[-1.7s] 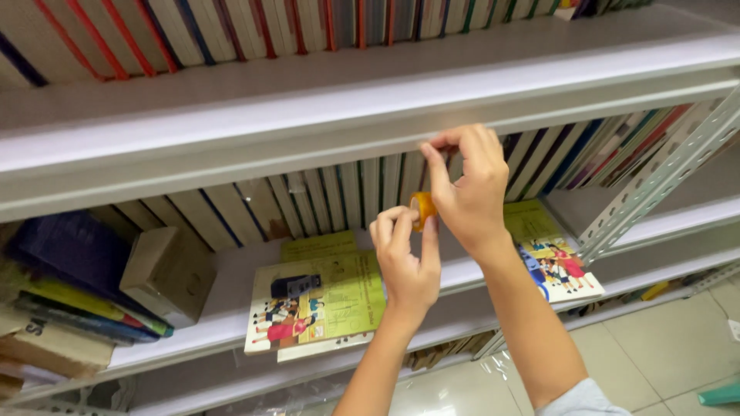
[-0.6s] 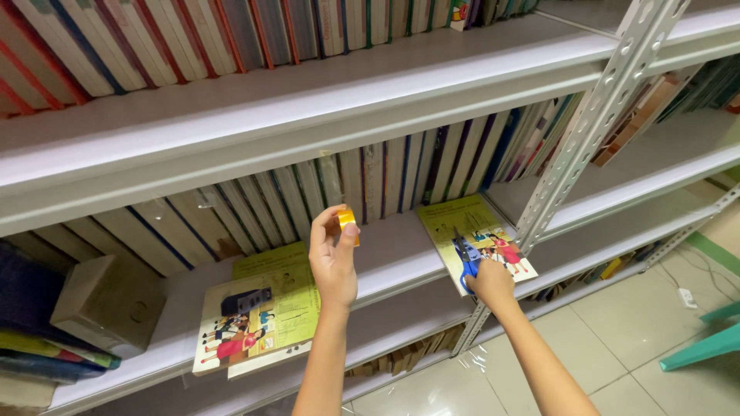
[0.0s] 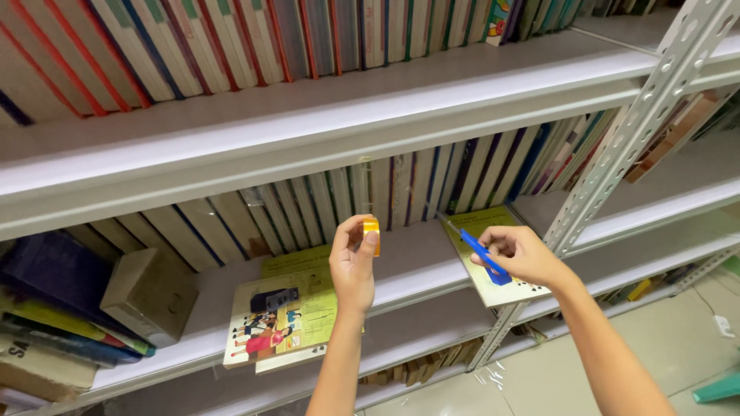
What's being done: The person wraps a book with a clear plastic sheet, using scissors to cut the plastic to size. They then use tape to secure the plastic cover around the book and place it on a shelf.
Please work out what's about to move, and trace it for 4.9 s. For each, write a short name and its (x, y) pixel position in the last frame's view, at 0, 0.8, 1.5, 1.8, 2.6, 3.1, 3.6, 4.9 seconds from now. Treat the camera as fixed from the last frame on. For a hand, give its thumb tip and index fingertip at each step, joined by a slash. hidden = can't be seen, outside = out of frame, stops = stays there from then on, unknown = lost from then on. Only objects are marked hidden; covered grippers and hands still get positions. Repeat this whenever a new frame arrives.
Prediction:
orange-cored roll of clear tape: (371, 235) (365, 247) (415, 280) (417, 281) (397, 257) (396, 238) (397, 240) (377, 261)
blue-handled scissors: (472, 243) (432, 242) (471, 236) (466, 238) (431, 185) (388, 184) (437, 176) (471, 259)
left hand: (373, 233)/(370, 220) (365, 244)/(367, 234) (434, 295)/(415, 260) (435, 298)/(416, 259) (413, 253)/(401, 265) (408, 236)/(398, 245) (407, 241)/(401, 249) (386, 255)/(381, 241)
right hand: (476, 260)/(480, 256) (452, 262)/(456, 254) (429, 266)/(447, 254) (431, 266)/(448, 257) (407, 179)/(425, 176) (393, 164)/(403, 157) (432, 203)/(444, 196) (474, 284)/(493, 285)

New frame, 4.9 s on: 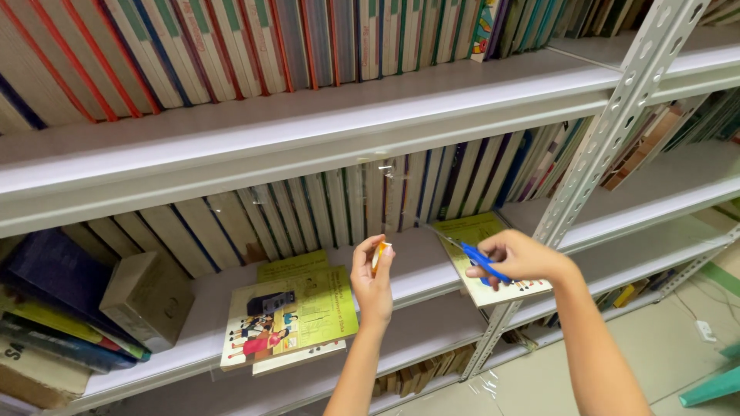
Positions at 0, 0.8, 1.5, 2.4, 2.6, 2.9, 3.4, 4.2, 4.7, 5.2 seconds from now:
orange-cored roll of clear tape: (379, 257) (417, 267) (411, 214) (414, 214) (411, 214) (406, 217) (404, 214) (415, 276) (375, 283) (337, 257)
blue-handled scissors: (467, 251) (458, 226) (432, 153) (425, 141) (456, 172) (486, 237) (465, 221) (467, 239) (417, 257) (378, 232)
left hand: (388, 250)/(383, 238) (430, 277)/(411, 261) (419, 209)/(414, 226) (422, 211)/(414, 226) (414, 213)/(414, 220) (413, 214)/(395, 205) (408, 210)/(404, 202) (434, 279)/(419, 260) (393, 287)/(376, 266) (347, 274)/(332, 265)
right hand: (470, 274)/(488, 276) (433, 241)/(432, 237) (417, 159)/(421, 157) (423, 149)/(435, 150) (449, 197)/(455, 207) (487, 259)/(502, 265) (474, 245)/(498, 245) (445, 266)/(440, 250) (388, 270)/(386, 264) (354, 237)/(356, 231)

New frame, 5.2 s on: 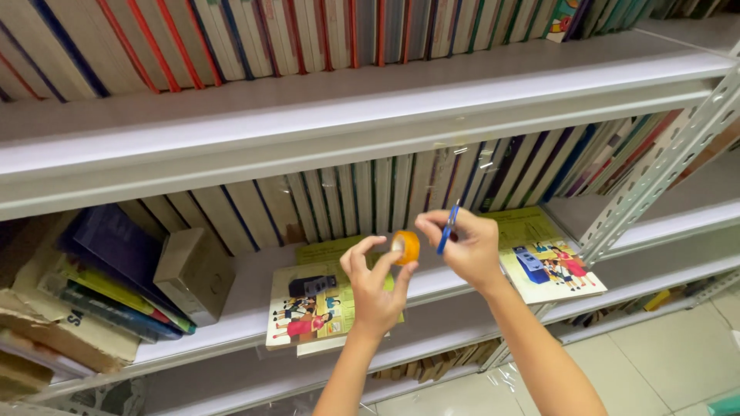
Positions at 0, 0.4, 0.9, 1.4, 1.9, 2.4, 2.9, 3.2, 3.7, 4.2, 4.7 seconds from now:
orange-cored roll of clear tape: (405, 247) (384, 221) (383, 215) (385, 217) (384, 223) (403, 259) (506, 255) (532, 240) (526, 229) (520, 218) (514, 207)
blue-handled scissors: (450, 223) (411, 187) (411, 156) (466, 274) (452, 238) (511, 275) (539, 223) (561, 213) (535, 174) (523, 172) (542, 137)
left hand: (414, 265)/(399, 255) (395, 208)/(386, 225) (396, 206)/(384, 226) (390, 220)/(382, 200) (388, 224)/(382, 206) (410, 257)/(406, 241) (523, 262)/(518, 240) (552, 261)/(533, 223) (518, 200)/(503, 221) (525, 197)/(511, 210) (528, 197)/(506, 202)
right hand: (423, 227)/(424, 220) (405, 168)/(411, 157) (423, 161)/(417, 149) (482, 298)/(490, 289) (457, 267)/(484, 266) (507, 300)/(517, 297) (519, 246)/(514, 235) (542, 222)/(538, 216) (547, 172)/(546, 152) (538, 165)/(540, 141) (543, 140)/(557, 132)

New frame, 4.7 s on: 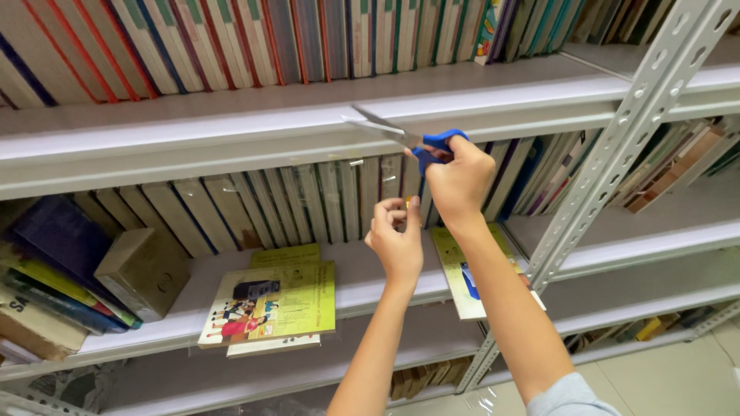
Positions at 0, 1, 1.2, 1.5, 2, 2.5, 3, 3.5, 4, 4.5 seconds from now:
orange-cored roll of clear tape: (407, 210) (414, 213) (413, 213) (400, 243) (374, 296) (337, 298) (359, 321) (405, 313) (428, 228) (436, 199)
blue-handled scissors: (417, 143) (476, 221) (470, 218) (469, 255) (388, 336) (351, 345) (400, 302) (448, 288) (467, 184) (448, 157)
left hand: (417, 200)/(403, 205) (414, 210)/(412, 196) (415, 211)/(412, 198) (403, 242)/(400, 232) (385, 302)/(375, 283) (342, 306)/(335, 285) (364, 328)/(365, 309) (407, 326)/(408, 292) (440, 222)/(419, 226) (443, 201)/(432, 201)
right hand: (420, 146)/(430, 139) (480, 244)/(512, 255) (475, 243)/(509, 255) (479, 277)/(506, 284) (405, 354)/(415, 341) (359, 369)/(371, 361) (383, 322)/(381, 308) (422, 300)/(422, 294) (453, 192)/(451, 190) (452, 167)/(444, 152)

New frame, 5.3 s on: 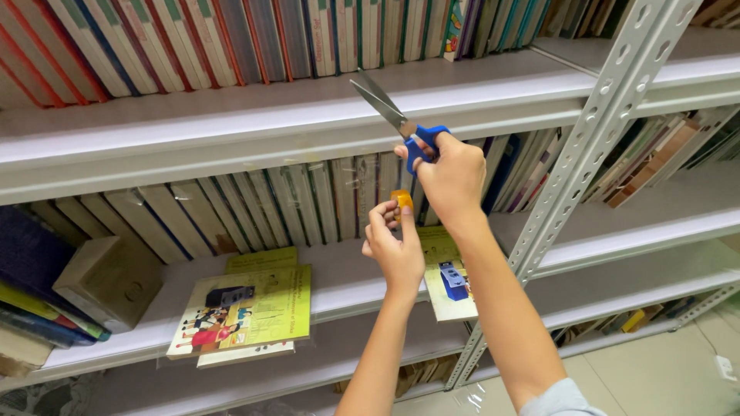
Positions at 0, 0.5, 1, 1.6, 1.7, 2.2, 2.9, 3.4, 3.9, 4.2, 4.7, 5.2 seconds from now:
orange-cored roll of clear tape: (402, 205) (401, 206) (401, 207) (401, 219) (400, 229) (393, 265) stops
blue-handled scissors: (409, 133) (489, 235) (472, 221) (459, 216) (463, 228) (467, 263) (462, 267) stops
left hand: (408, 209)/(396, 205) (405, 211)/(391, 201) (405, 209)/(395, 193) (403, 214)/(399, 203) (402, 224)/(398, 214) (397, 265)/(400, 258) (399, 276)/(404, 256) (345, 303)/(345, 281) (154, 372)/(140, 338) (155, 350)/(169, 345) (167, 347)/(173, 343) (182, 347)/(185, 345)
right hand: (407, 149)/(424, 146) (493, 264)/(517, 276) (482, 249)/(514, 252) (469, 244)/(501, 252) (470, 253)/(500, 261) (474, 273)/(488, 265) (474, 265)/(482, 270) (385, 301)/(385, 287) (314, 335)/(322, 319) (304, 329)/(312, 313) (305, 326)/(312, 319) (316, 317)/(316, 321)

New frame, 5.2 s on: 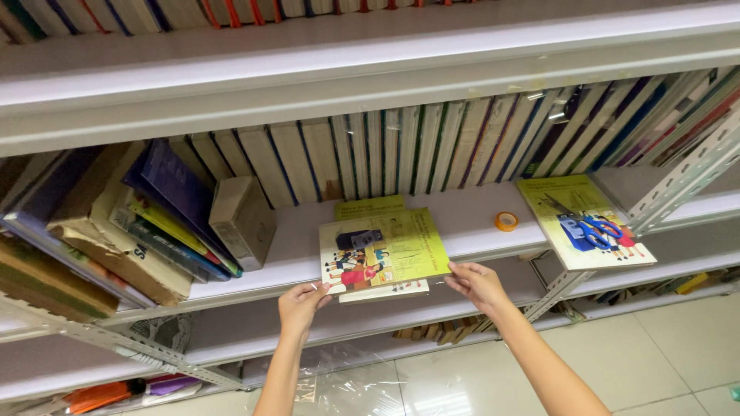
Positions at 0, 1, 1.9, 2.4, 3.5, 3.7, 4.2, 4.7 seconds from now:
left hand: (323, 286)/(322, 285) (385, 266)/(376, 255) (396, 277)/(375, 257) (385, 298)/(373, 262) (357, 286)/(362, 272) (357, 282)/(362, 272) (363, 269)/(357, 270) (364, 268)/(357, 269)
right hand: (454, 265)/(452, 269) (435, 207)/(434, 213) (554, 321)/(549, 318) (427, 305)/(430, 268) (400, 285)/(394, 266) (397, 280)/(398, 254) (413, 297)/(413, 285) (401, 296)/(392, 285)

